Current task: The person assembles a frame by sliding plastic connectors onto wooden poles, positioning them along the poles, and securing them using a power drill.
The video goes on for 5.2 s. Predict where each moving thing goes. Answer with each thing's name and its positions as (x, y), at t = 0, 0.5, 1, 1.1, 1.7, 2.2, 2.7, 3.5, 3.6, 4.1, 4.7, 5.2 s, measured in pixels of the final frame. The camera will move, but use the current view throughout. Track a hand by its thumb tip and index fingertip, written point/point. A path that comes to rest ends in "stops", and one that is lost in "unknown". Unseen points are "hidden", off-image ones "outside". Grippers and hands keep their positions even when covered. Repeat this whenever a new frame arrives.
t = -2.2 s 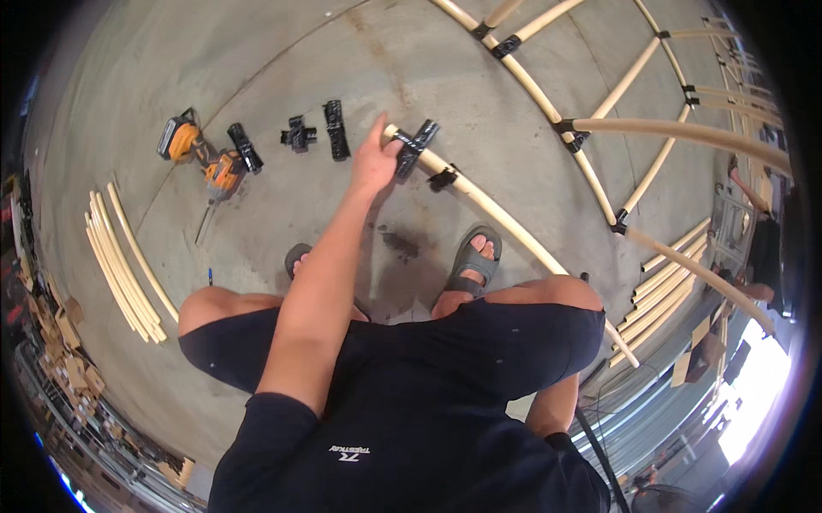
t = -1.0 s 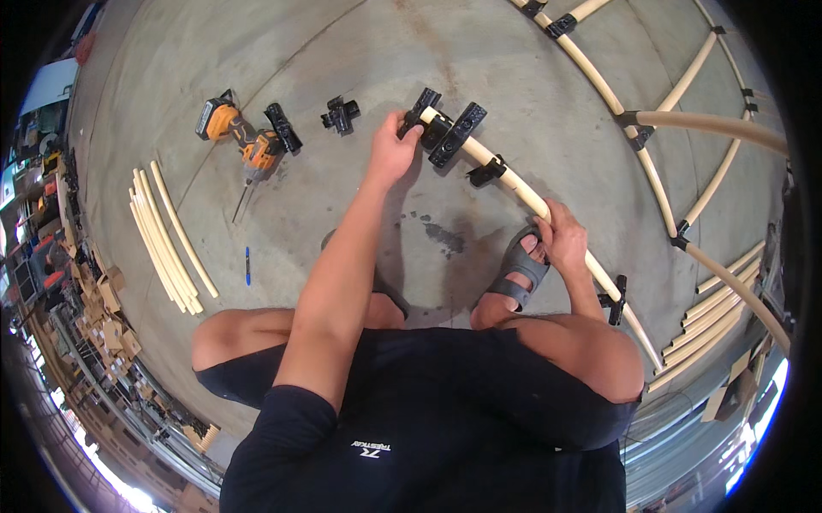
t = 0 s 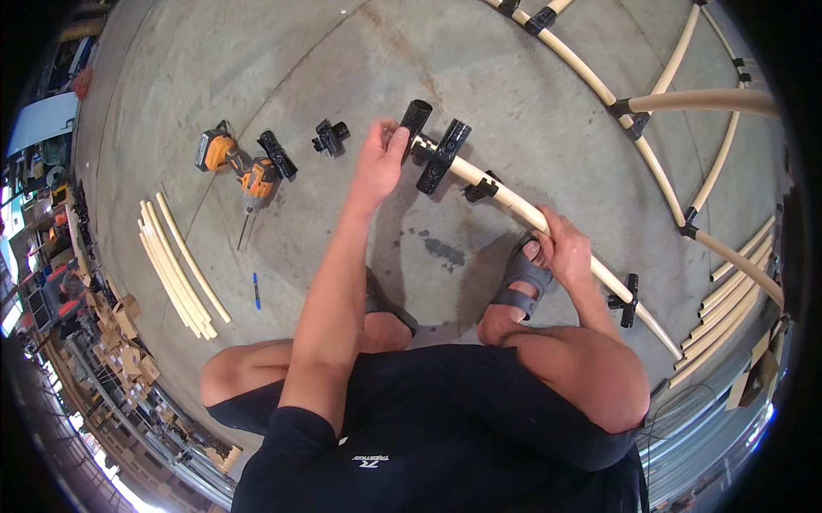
long beige pole: (555, 231) (556, 233) (566, 234) (565, 235) (572, 240) (569, 236) (575, 229) (575, 236) stops
long black connector: (443, 156) (446, 162) (471, 165) (472, 171) (493, 183) (490, 178) (491, 168) (496, 175) (498, 177) (501, 177) stops
short black connector: (483, 189) (482, 194) (499, 192) (501, 195) (521, 202) (519, 195) (504, 192) (510, 199) (511, 200) (511, 200) (516, 201) (518, 205)
short black connector: (423, 150) (426, 160) (454, 168) (456, 172) (479, 173) (471, 175) (473, 163) (477, 178) (479, 179) (479, 180) (490, 183) (486, 182)
long black connector: (411, 130) (413, 136) (442, 135) (444, 139) (466, 148) (460, 150) (460, 147) (468, 154) (470, 156) (469, 161) (479, 161) (477, 165)
short black connector: (330, 137) (330, 137) (330, 137) (330, 137) (330, 137) (330, 137) (330, 137) (330, 137) (330, 137) (330, 137) (338, 132) (435, 150)
left hand: (401, 132)/(405, 135) (415, 143)/(413, 119) (445, 148)/(437, 116) (448, 153)/(442, 120) (470, 172)/(480, 151) (459, 162)/(428, 131) (477, 175)/(452, 152) (457, 183)/(458, 144) (458, 185)/(460, 148) (445, 178)/(444, 151) (348, 140)/(322, 129) (434, 146)/(436, 145)
right hand: (538, 234)/(541, 208) (541, 237)/(540, 211) (555, 236)/(556, 213) (553, 243)/(551, 221) (561, 256)/(558, 242) (560, 238)/(564, 217) (505, 196)/(517, 173) (539, 222)/(549, 214) (537, 225)/(547, 218) (529, 217)/(541, 194) (517, 206)/(531, 182) (520, 210)/(534, 188)

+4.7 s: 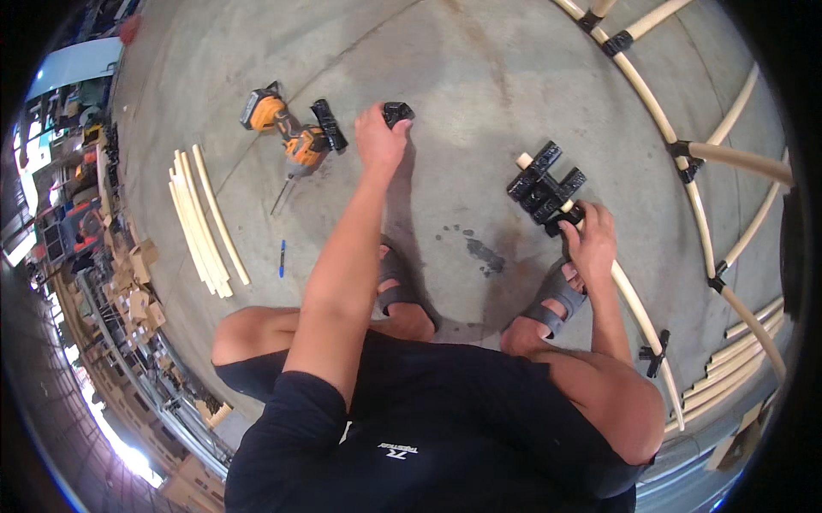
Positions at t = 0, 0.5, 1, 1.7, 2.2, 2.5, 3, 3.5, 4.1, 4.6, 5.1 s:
long black connector: (559, 195) (561, 200) (568, 204) (588, 180) (588, 180) (588, 180) (588, 180) (588, 180) (573, 185) (577, 192) (578, 195)
long black connector: (534, 171) (532, 175) (531, 177) (548, 157) (548, 157) (548, 157) (548, 157) (548, 157) (540, 162) stops
short black connector: (397, 114) (496, 151) (505, 138) (525, 145) (550, 195) (562, 196) (569, 194) (565, 195) (519, 151) (518, 150) (525, 157)
left hand: (406, 124)/(381, 107) (495, 147)/(496, 146) (501, 140)/(506, 139) (504, 127)/(530, 137) (537, 171)/(555, 181) (543, 184)/(564, 183) (558, 202)/(570, 178) (558, 201)/(563, 179) (518, 167)/(514, 143) (518, 165)/(514, 138) (510, 169)/(516, 134)
right hand: (564, 224)/(582, 202) (567, 228)/(584, 209) (568, 234)/(584, 213) (572, 206)/(577, 176) (575, 199)/(562, 174) (578, 203)/(571, 172) (580, 213)/(582, 183) (548, 228)/(557, 215) (580, 222)/(592, 209) (585, 238)/(594, 214) (581, 241)/(592, 214)

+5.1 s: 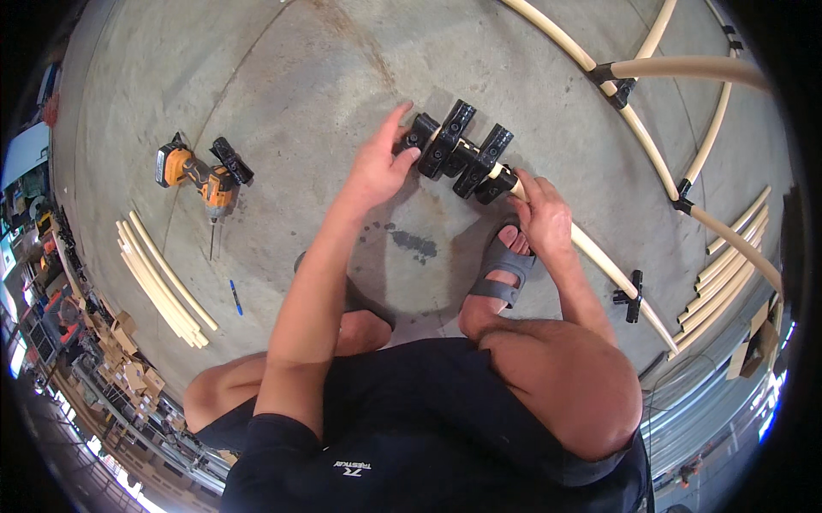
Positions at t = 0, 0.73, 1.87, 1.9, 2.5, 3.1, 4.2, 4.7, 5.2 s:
long beige pole: (560, 222) (576, 231) (579, 233) (579, 233) (584, 239) (605, 244) (586, 229) (588, 224) (589, 221)
long black connector: (483, 160) (492, 161) (514, 177) (513, 177) (529, 184) hidden (593, 249) (601, 234) (593, 239)
short black connector: (496, 185) (498, 183) (557, 223) (556, 223) (566, 224) (575, 224) hidden hidden hidden
short black connector: (460, 158) (461, 155) (479, 165) (479, 165) (484, 166) (487, 160) (484, 159) (497, 151) (500, 148)
long black connector: (446, 139) (448, 136) (464, 147) (464, 147) (469, 150) (471, 142) (468, 140) (470, 137) (465, 126)
short black connector: (417, 135) (430, 133) (437, 140) (437, 140) (443, 140) (447, 129) (443, 128) (445, 125) (436, 111)
black cross-shaped connector: (632, 296) (636, 296) hidden hidden (646, 291) (657, 301) hidden hidden hidden
left hand: (413, 150)/(410, 111) (424, 130)/(428, 117) (452, 134)/(452, 129) (451, 133)/(451, 128) (455, 132)/(455, 129) (456, 123)/(457, 121) (450, 121)/(450, 115) (457, 118)/(457, 114) (446, 105)/(446, 104)
right hand: (516, 202)/(520, 170) (509, 199)/(513, 165) (509, 165)/(507, 161) (508, 166)/(509, 160) (518, 186)/(528, 164) (498, 186)/(520, 160) (490, 165)/(488, 150) (494, 166)/(496, 138) (499, 164)/(489, 137)

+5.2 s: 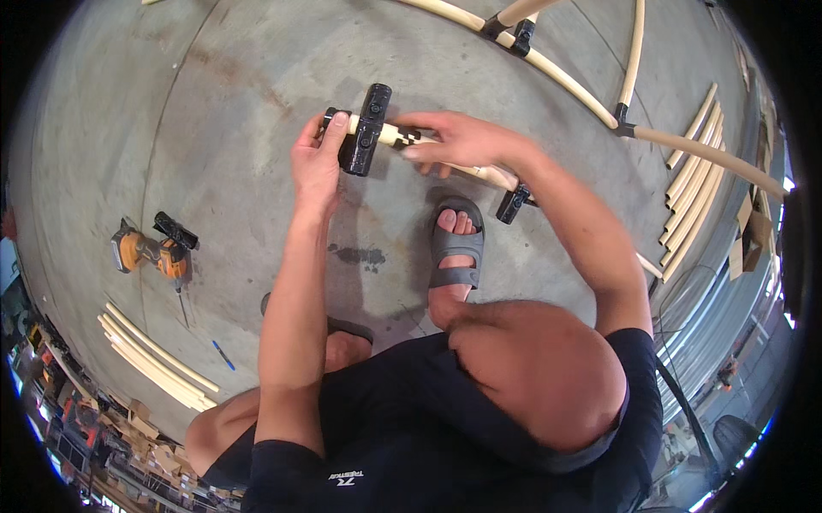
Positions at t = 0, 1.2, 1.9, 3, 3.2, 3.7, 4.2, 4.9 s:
long beige pole: (507, 181) (537, 191) (561, 209) (569, 232) (559, 221) (557, 219) (555, 220) (549, 216)
long black connector: (515, 199) (538, 182) (543, 182) (537, 202) (526, 193) (527, 192) (530, 197) (521, 185)
short black connector: hidden hidden (539, 193) (537, 209) (527, 201) (531, 199) (527, 203) (519, 197)
short black connector: (407, 139) (462, 170) (453, 165) (464, 179) (450, 172) (457, 172) (448, 178) (441, 173)
long black connector: (367, 130) (380, 135) (375, 138) (393, 153) (377, 145) (384, 143) (376, 155) (420, 168)
short black connector: (334, 126) (355, 144) (346, 149) (370, 164) (356, 147) (364, 152) (353, 162) (394, 173)
black cross-shaped connector: hidden (615, 240) (628, 244) (621, 266) (617, 255) (615, 258) (625, 260) (615, 253)
left hand: (340, 117)/(343, 116) (349, 121)/(360, 126) (351, 125)/(360, 141) (368, 131)/(382, 141) (365, 130)/(366, 140) (352, 126)/(367, 140) (338, 134)/(363, 149) (300, 156)/(290, 160)
right hand: (408, 155)/(395, 132) (462, 185)/(464, 160) (446, 182)/(456, 160) (448, 189)/(456, 164) (436, 182)/(446, 153) (442, 182)/(448, 155) (436, 188)/(442, 162) (435, 193)/(444, 158)

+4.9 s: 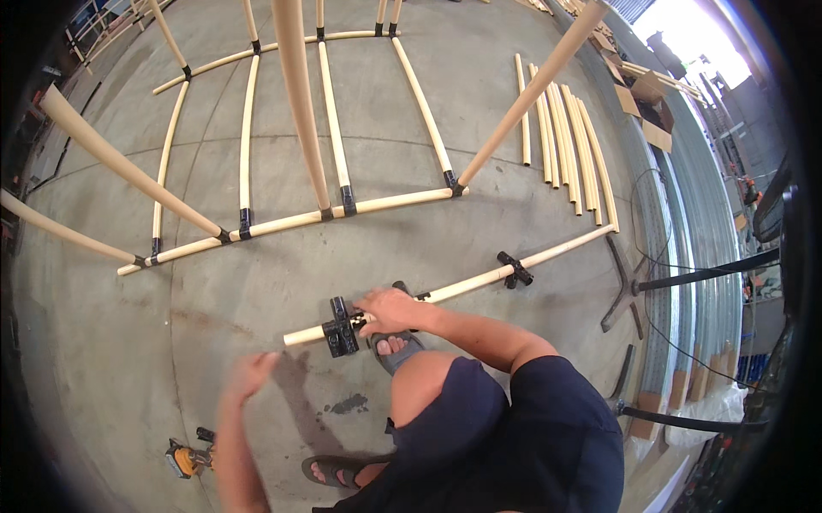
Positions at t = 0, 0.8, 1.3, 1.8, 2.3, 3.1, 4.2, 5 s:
long beige pole: (446, 292) (387, 308) (387, 308) (387, 308) (406, 311) (413, 302) (431, 302) (450, 294)
long black connector: (402, 292) hidden hidden (396, 343) (392, 327) (386, 302) (397, 299) (414, 306)
short black connector: (361, 321) hidden hidden hidden hidden (371, 319) (377, 326) (363, 328)
long black connector: (344, 326) (339, 336) (339, 336) (339, 336) (355, 323) (356, 322) (361, 329) (347, 335)
short black connector: (333, 339) (330, 339) (330, 339) (330, 339) (349, 332) (350, 335) (349, 338) (339, 344)
long black connector: (205, 435) (205, 435) (205, 435) (208, 429) (211, 424) (296, 347) (308, 336) (309, 346)
black cross-shaped connector: (515, 269) (527, 287) hidden hidden hidden (497, 278) (497, 274) (513, 257)
left hand: (271, 356)/(269, 363) (149, 402)/(152, 399) (156, 419)/(156, 416) (178, 443)/(176, 444) (220, 427)/(208, 431) (284, 339)/(294, 337) (316, 340)/(289, 326) (293, 343)/(302, 339)
right hand: (365, 335)/(358, 310) (211, 352)/(210, 336) (255, 361)/(245, 354) (264, 280)/(249, 273) (403, 320)/(399, 310) (386, 321)/(378, 306) (392, 331)/(379, 315) (545, 240)/(552, 244)

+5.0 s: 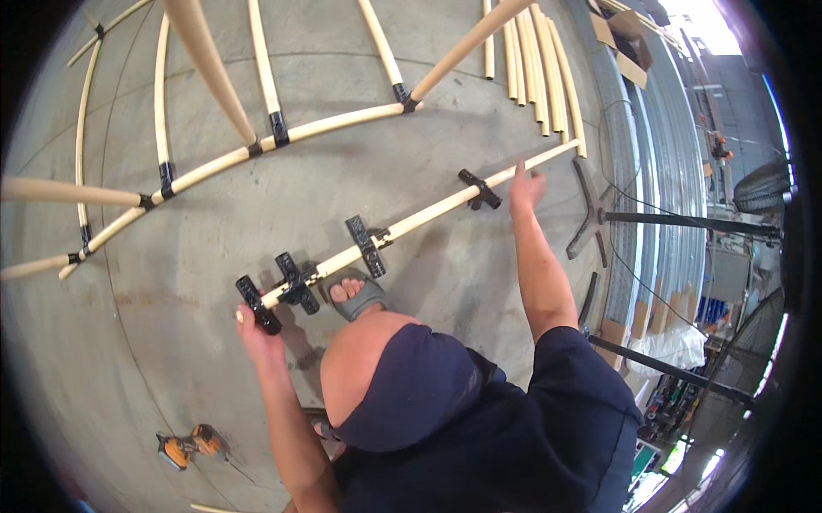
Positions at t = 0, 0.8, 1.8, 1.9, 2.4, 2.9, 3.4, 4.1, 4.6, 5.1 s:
long beige pole: (405, 226) (414, 367) hidden hidden hidden hidden hidden hidden hidden hidden
long black connector: (365, 245) (144, 496) hidden hidden hidden hidden hidden hidden hidden hidden
short black connector: (381, 237) (208, 469) hidden hidden hidden hidden hidden hidden hidden hidden
short black connector: (312, 273) (160, 478) hidden hidden hidden hidden hidden hidden hidden hidden
long black connector: (297, 282) (106, 479) hidden hidden hidden hidden hidden hidden hidden hidden
short black connector: (290, 292) (97, 489) hidden hidden hidden hidden hidden hidden hidden hidden
black cross-shaped connector: (479, 190) (552, 217) hidden hidden hidden hidden hidden hidden hidden hidden
right hand: (510, 163)/(517, 168) (588, 199)/(556, 176) unknown

